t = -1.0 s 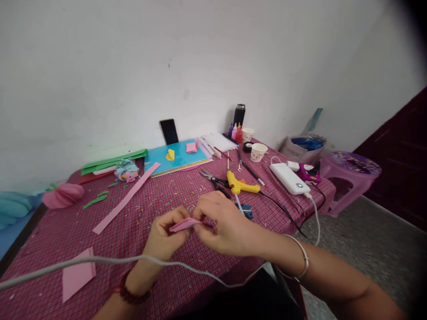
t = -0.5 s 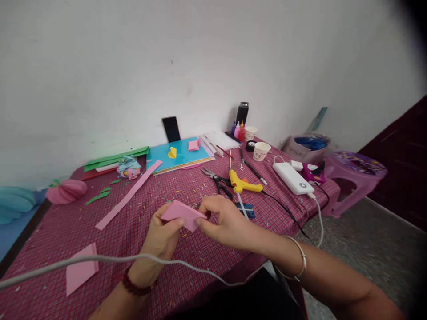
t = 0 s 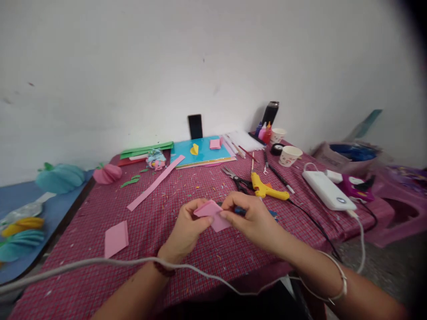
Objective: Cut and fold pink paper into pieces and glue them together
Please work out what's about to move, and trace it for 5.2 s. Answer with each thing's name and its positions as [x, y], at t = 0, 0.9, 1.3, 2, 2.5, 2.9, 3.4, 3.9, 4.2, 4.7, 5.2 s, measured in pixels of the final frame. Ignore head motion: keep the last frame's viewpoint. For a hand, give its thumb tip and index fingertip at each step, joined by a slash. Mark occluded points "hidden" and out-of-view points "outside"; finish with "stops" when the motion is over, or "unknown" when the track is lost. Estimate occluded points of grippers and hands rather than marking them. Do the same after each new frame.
folded pink paper: [213, 215] [180, 233] [180, 221] [198, 228] [191, 227] [188, 230] [182, 231] [182, 231] [185, 229] [187, 229] [172, 213]
green paper leaf: [135, 177] [135, 177] [135, 177] [135, 177] [150, 178] [163, 180] [180, 182] [184, 189] stops
tiny green paper scrap: hidden hidden hidden hidden hidden hidden [150, 184] [150, 184] [150, 184] [149, 186] [170, 168]
left hand: [214, 218]/[207, 217] [176, 236]/[175, 231] [176, 228]/[176, 221] [191, 243]/[190, 235] [186, 239]/[184, 237] [183, 238]/[181, 235] [177, 232]/[177, 231] [177, 235]/[178, 232] [179, 236]/[179, 232] [181, 236]/[180, 233] [171, 214]/[172, 209]
right hand: [220, 213]/[223, 217] [155, 176]/[152, 179] [135, 175]/[133, 178] [139, 175]/[137, 177] [133, 185]/[131, 185] [146, 174]/[147, 174] [183, 180]/[179, 181] [172, 173]/[171, 175] [154, 180]/[153, 183] [154, 185]/[151, 187] [169, 172]/[172, 169]

